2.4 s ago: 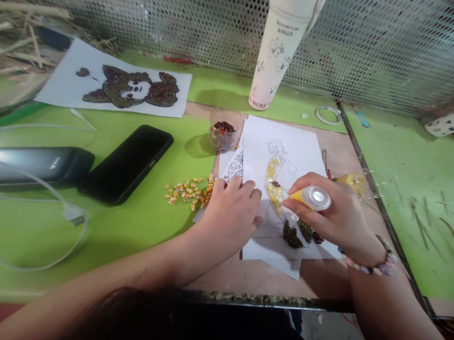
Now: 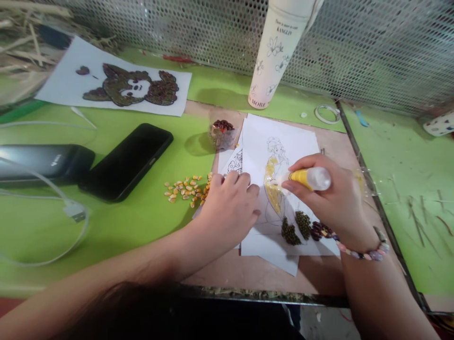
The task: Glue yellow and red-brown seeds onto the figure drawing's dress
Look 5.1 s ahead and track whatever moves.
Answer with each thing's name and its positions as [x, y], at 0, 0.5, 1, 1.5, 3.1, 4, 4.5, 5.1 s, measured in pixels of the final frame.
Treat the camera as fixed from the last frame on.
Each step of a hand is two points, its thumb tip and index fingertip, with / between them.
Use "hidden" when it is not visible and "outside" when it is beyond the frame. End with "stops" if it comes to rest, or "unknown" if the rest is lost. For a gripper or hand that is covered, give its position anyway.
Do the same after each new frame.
white glue bottle with yellow label: [306, 178] [311, 175] [302, 182] [366, 165] hidden [350, 143] stops
left hand: [257, 207]/[252, 195] [243, 192]/[245, 190] [240, 189]/[246, 185] [244, 180]/[251, 174] [256, 218]/[256, 193] [183, 172]/[188, 165] [205, 185]/[213, 183] [229, 183]/[226, 189]
right hand: [279, 183]/[290, 175] [287, 178]/[299, 178] [281, 182]/[296, 182] [385, 144]/[349, 172] unknown

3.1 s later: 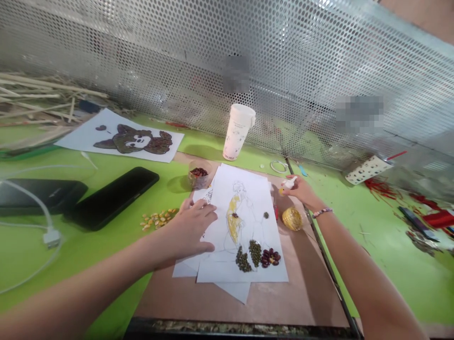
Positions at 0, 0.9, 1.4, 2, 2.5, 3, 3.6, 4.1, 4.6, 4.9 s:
yellow corn kernel: hidden hidden hidden hidden hidden hidden [231, 250] [231, 249] [239, 242] [232, 220]
left hand: [213, 244]/[217, 223] [161, 205]/[167, 200] [176, 215]/[183, 214] [196, 214]/[194, 220] [211, 228]/[211, 231] [225, 259]/[226, 259] [230, 256]/[227, 254] [230, 255]/[227, 256] [223, 233]/[221, 237] [215, 221]/[213, 225]

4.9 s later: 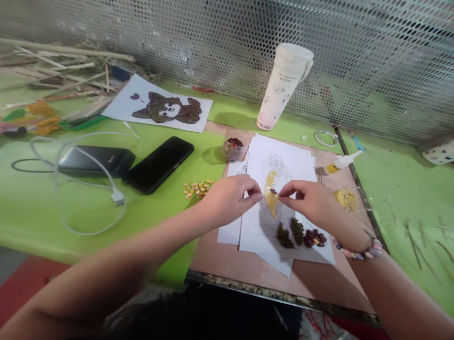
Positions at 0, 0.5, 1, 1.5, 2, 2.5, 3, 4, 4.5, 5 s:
yellow corn kernel: [277, 195] [268, 193] [268, 192] [269, 191] [270, 193] hidden hidden hidden hidden hidden
yellow corn kernel: hidden hidden hidden hidden hidden hidden hidden hidden [304, 196] [291, 196]
left hand: [260, 195]/[257, 199] [258, 197]/[256, 199] [258, 197]/[256, 200] [258, 198]/[255, 200] [257, 196]/[255, 199] [218, 196]/[221, 193] [233, 202]/[229, 204] [238, 196]/[235, 200] [303, 196]/[297, 198] [276, 191]/[275, 193]
right hand: [282, 198]/[280, 200] [272, 193]/[270, 195] [272, 190]/[272, 194] [274, 192]/[271, 194] [273, 191]/[272, 194] [319, 225]/[303, 205] [322, 233]/[309, 224] [327, 229]/[319, 223] [305, 202]/[304, 203] [291, 194]/[291, 197]

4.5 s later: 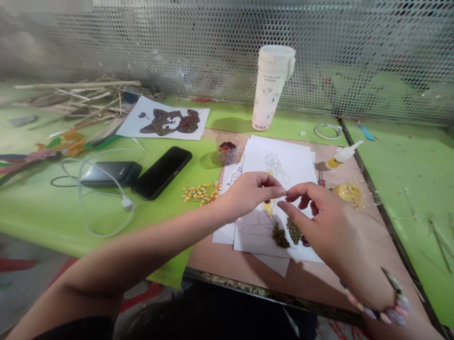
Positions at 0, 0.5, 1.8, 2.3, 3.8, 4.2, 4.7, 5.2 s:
yellow corn kernel: [285, 193] [275, 194] [264, 192] [265, 193] hidden hidden hidden hidden
left hand: [284, 193]/[279, 195] [258, 190]/[259, 192] [231, 177]/[232, 182] [230, 178]/[230, 182] [222, 204]/[222, 211] [224, 205]/[225, 212] [228, 196]/[230, 200] [260, 192]/[264, 197]
right hand: [285, 199]/[286, 200] [274, 192]/[276, 195] [267, 190]/[267, 195] [269, 192]/[267, 197] [292, 217]/[289, 216] [298, 215]/[295, 209] [304, 210]/[299, 206] [309, 210]/[298, 209]

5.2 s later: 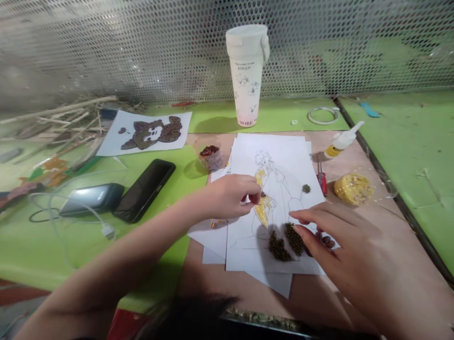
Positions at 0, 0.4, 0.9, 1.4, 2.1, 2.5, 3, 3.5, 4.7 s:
yellow corn kernel: hidden hidden hidden hidden hidden hidden hidden [263, 222] [254, 205]
left hand: [248, 202]/[253, 207] [249, 198]/[254, 203] [250, 197]/[255, 202] [247, 198]/[253, 201] [218, 199]/[223, 199] [205, 227]/[204, 225] [216, 221]/[213, 225] [256, 220]/[255, 223] [216, 205]/[220, 204]
right hand: [304, 223]/[292, 220] [302, 223]/[291, 221] [302, 223]/[290, 221] [301, 222]/[289, 220] [304, 222]/[295, 220] [299, 224]/[290, 217] [303, 221]/[292, 216] [280, 231]/[273, 225] [255, 204]/[254, 208]

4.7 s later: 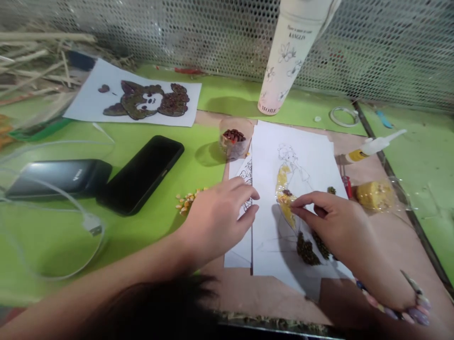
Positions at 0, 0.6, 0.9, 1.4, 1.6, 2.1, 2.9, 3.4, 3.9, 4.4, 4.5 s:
yellow corn kernel: [291, 205] [283, 202] [288, 204] [290, 207] [290, 208] [293, 206] [281, 202] [281, 202] stops
left hand: [252, 202]/[254, 201] [251, 199]/[253, 199] [263, 204]/[261, 206] [289, 204]/[284, 210] [288, 205]/[284, 212] [280, 186]/[277, 193] [265, 187]/[263, 187] [266, 191]/[267, 191] [268, 209]/[278, 199] stops

